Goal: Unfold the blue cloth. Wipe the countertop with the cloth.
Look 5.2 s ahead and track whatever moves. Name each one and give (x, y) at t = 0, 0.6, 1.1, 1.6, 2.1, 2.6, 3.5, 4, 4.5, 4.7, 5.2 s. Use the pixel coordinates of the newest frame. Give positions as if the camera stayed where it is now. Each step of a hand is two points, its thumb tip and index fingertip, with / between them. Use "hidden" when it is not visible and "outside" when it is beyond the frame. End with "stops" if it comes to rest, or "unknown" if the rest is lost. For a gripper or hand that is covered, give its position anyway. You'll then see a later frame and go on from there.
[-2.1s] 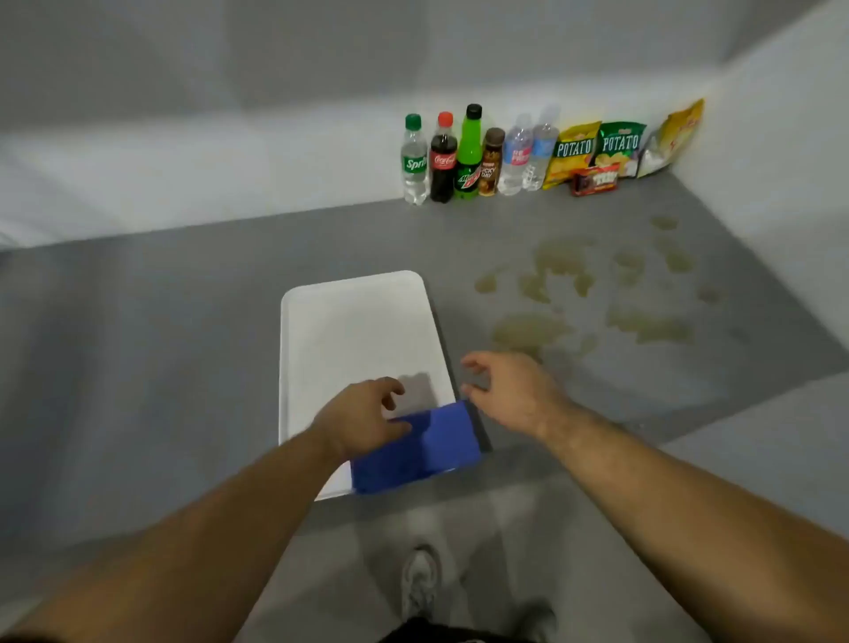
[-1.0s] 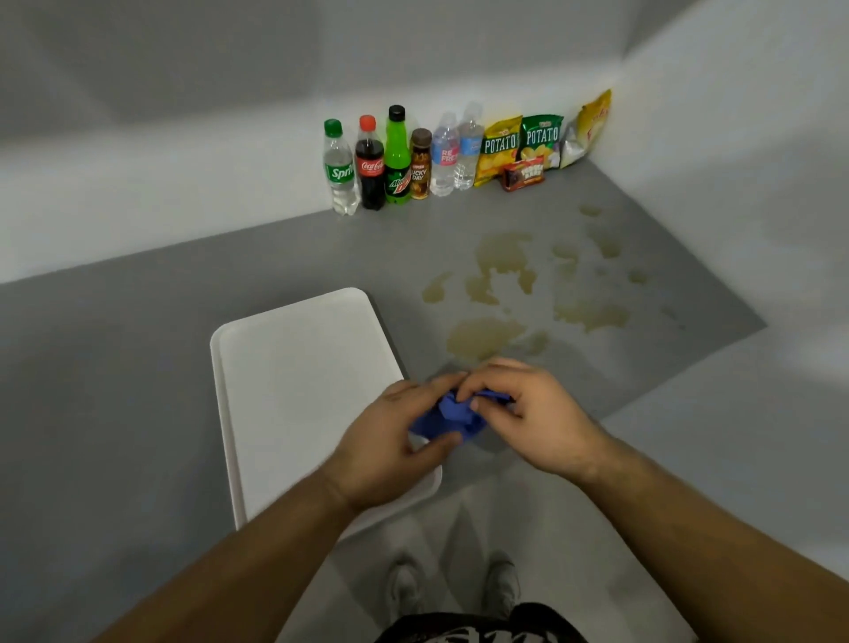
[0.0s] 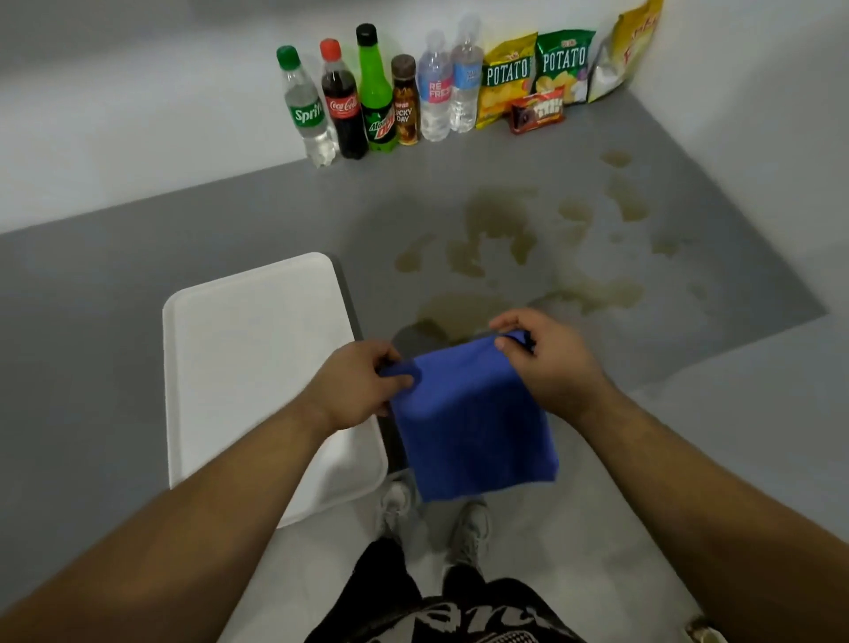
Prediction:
blue cloth: (472, 418) (456, 398) (451, 383) (450, 358) (460, 338) (460, 339) (433, 355) (444, 335) (446, 316) (436, 323) (423, 308)
left hand: (408, 378)/(403, 375) (351, 364)/(343, 328) (351, 366)/(343, 328) (356, 345)/(348, 317) (371, 326)/(369, 297) (368, 330)/(366, 298) (369, 337)/(364, 285) (367, 340)/(365, 291) (367, 326)/(363, 297) (351, 275)/(347, 255) (336, 256)/(337, 225)
right hand: (502, 342)/(491, 329) (419, 429)/(421, 385) (408, 391)/(417, 346) (406, 355)/(430, 312) (428, 327)/(448, 292) (429, 334)/(447, 296) (397, 362)/(395, 324) (413, 341)/(406, 308) (407, 320)/(417, 285) (395, 327)/(400, 293) (381, 311)/(397, 277)

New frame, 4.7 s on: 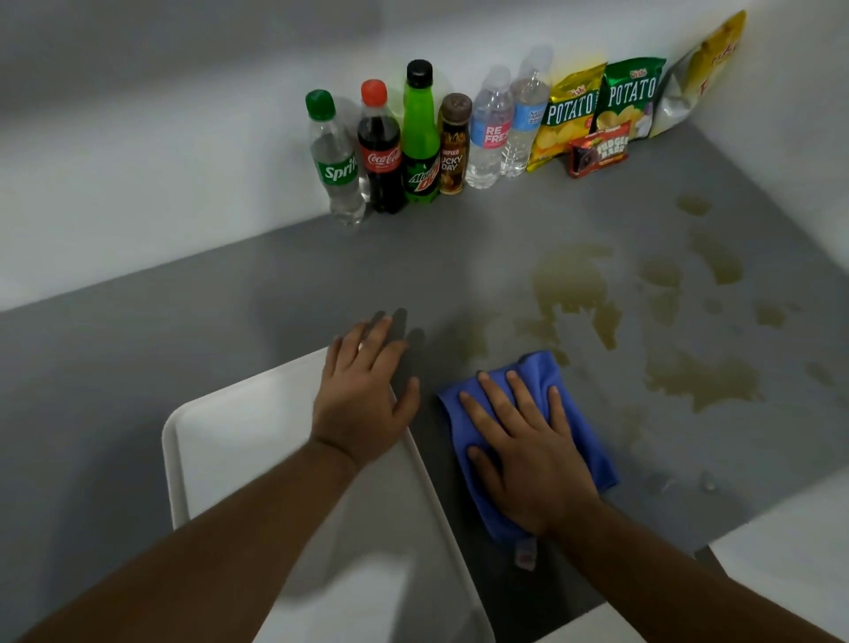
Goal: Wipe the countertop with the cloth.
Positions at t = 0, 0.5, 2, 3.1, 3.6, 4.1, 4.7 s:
blue cloth: (527, 441) (506, 420) (491, 315) (480, 289) (494, 291) (502, 272) (528, 291)
left hand: (410, 378)/(399, 347) (384, 348)/(380, 305) (384, 350)/(377, 304) (396, 351)/(380, 314) (422, 287)/(419, 244) (424, 284)/(416, 248) (432, 279)/(416, 249)
right hand: (471, 445)/(467, 394) (449, 420)/(460, 370) (451, 307)/(456, 271) (444, 271)/(454, 242) (459, 277)/(464, 245) (470, 261)/(475, 228) (492, 287)/(496, 249)

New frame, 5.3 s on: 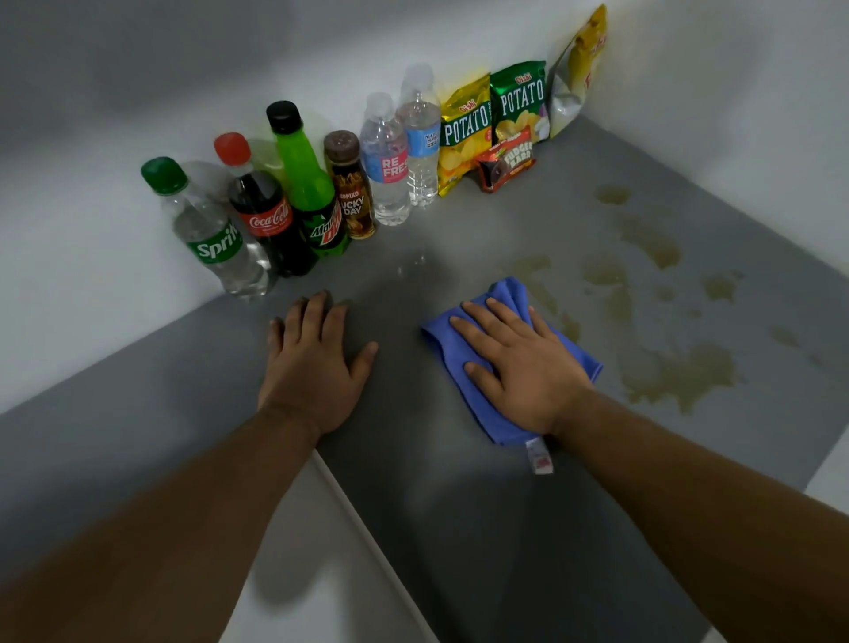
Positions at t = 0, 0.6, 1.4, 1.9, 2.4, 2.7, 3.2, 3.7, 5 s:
blue cloth: (509, 359) (536, 387) (601, 464) (652, 514) (703, 516) (688, 475) (721, 455) (761, 434) (778, 383)
left hand: (370, 342)/(340, 305) (423, 360)/(398, 330) (453, 389)/(428, 346) (462, 384)/(436, 340) (547, 425)/(525, 378) (550, 420)/(527, 373) (559, 411)/(533, 362) (566, 410)/(533, 358) (593, 385)/(551, 340)
right hand: (472, 357)/(462, 312) (493, 378)/(491, 329) (551, 466)/(543, 403) (594, 523)/(581, 444) (645, 541)/(623, 456) (618, 463)/(623, 399) (651, 452)/(646, 384) (692, 432)/(680, 366) (720, 399)/(695, 333)

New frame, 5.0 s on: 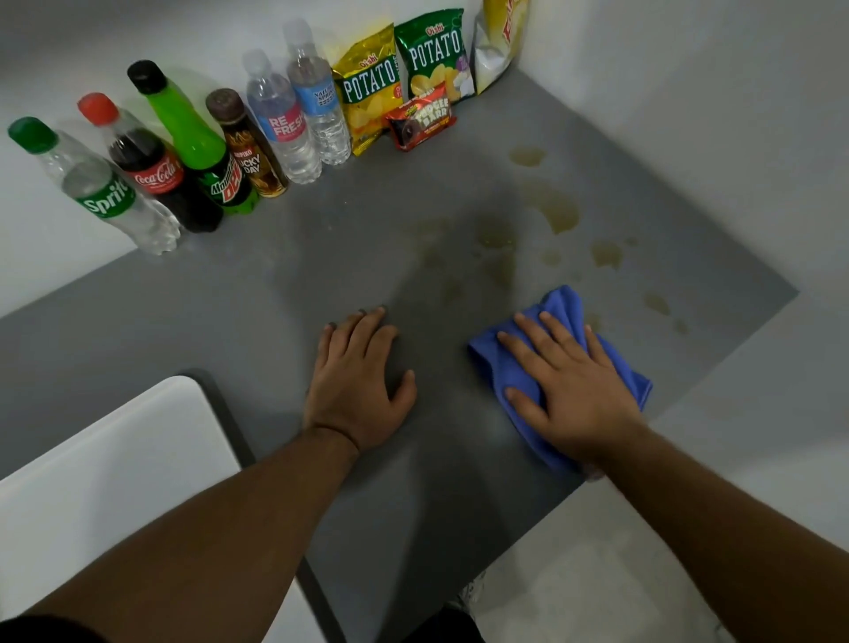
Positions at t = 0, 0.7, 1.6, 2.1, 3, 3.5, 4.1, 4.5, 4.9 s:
blue cloth: (558, 375) (513, 342) (511, 304) (494, 289) (492, 289) (484, 270) (457, 235) (444, 235) (411, 221)
left hand: (409, 373)/(389, 334) (407, 376)/(389, 337) (378, 309)/(364, 279) (379, 309)/(363, 279) (376, 307)/(364, 277) (367, 290)/(352, 266) (349, 261)/(333, 234) stops
right hand: (510, 387)/(509, 331) (463, 331)/(479, 287) (463, 297)/(474, 254) (449, 289)/(457, 243) (444, 295)/(456, 253) (442, 271)/(451, 229) (412, 228)/(423, 193) (414, 229)/(411, 199) (378, 227)/(372, 198)

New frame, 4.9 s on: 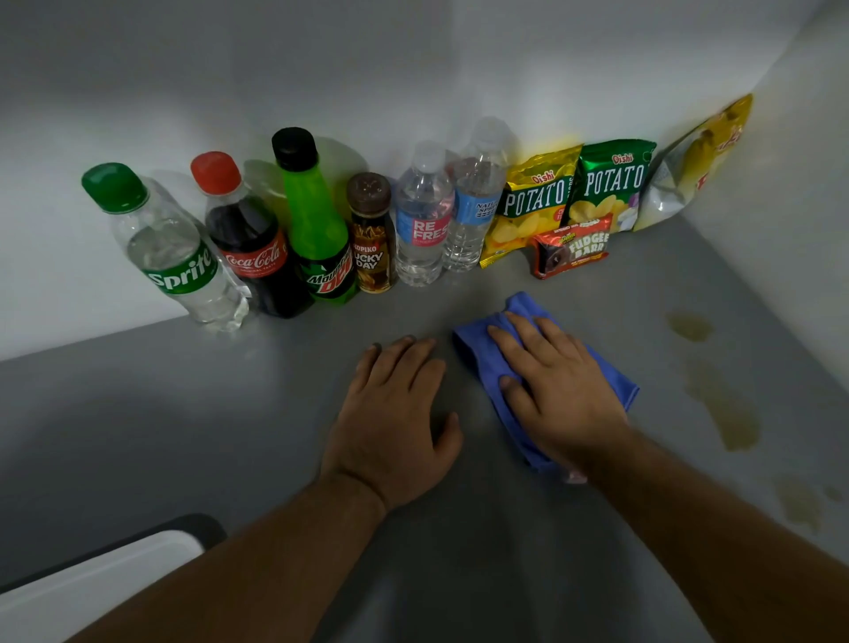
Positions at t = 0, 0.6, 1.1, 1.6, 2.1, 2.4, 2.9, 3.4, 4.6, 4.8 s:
blue cloth: (544, 379) (526, 326) (538, 368) (545, 386) (560, 422) (602, 404) (627, 500) (630, 616) outside outside
left hand: (450, 414)/(435, 367) (450, 415)/(435, 366) (450, 416)/(435, 367) (449, 418)/(426, 360) (450, 417)/(429, 366) (454, 416)/(432, 364) (452, 425)/(436, 384) (473, 601)/(472, 557) (608, 642)/(607, 587) (607, 635)/(605, 582)
right hand: (502, 377)/(494, 328) (478, 318)/(493, 274) (492, 371)/(491, 317) (496, 377)/(494, 328) (511, 417)/(511, 363) (551, 381)/(563, 336) (574, 483)/(577, 422) (578, 590)/(590, 525) outside/(674, 634) outside

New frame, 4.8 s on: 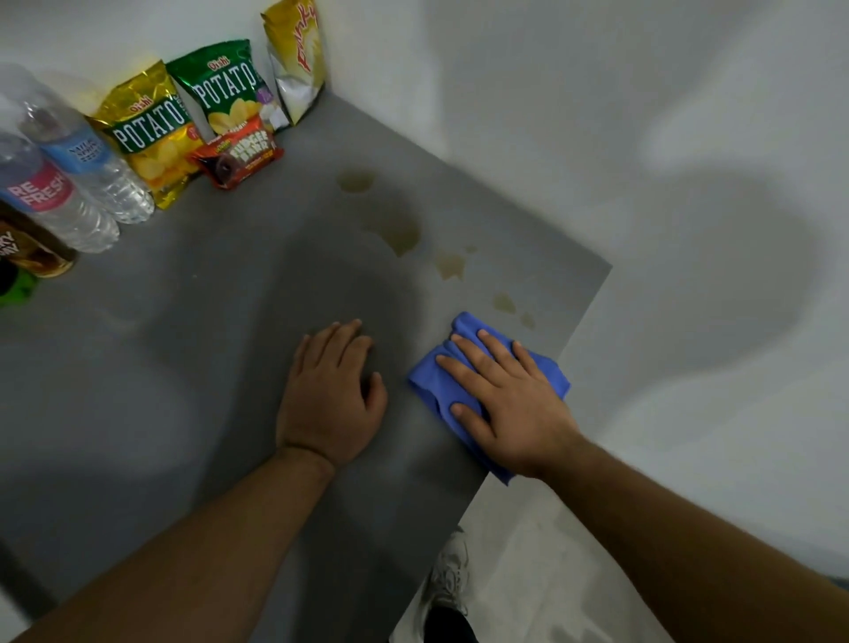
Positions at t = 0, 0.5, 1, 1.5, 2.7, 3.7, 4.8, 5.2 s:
blue cloth: (488, 391) (505, 371) (519, 348) (531, 329) (485, 319) (452, 309) (466, 313) (468, 308)
left hand: (370, 380)/(363, 348) (376, 382)/(368, 349) (379, 377)/(368, 348) (380, 378)/(368, 349) (378, 382)/(370, 346) (378, 381)/(370, 344) (499, 336)/(487, 283) (493, 329)/(492, 281)
right hand: (456, 399)/(446, 351) (479, 385)/(465, 339) (492, 355)/(480, 314) (503, 334)/(498, 290) (442, 322)/(439, 280) (409, 307)/(418, 267) (544, 247)/(537, 229) (544, 245)/(539, 229)

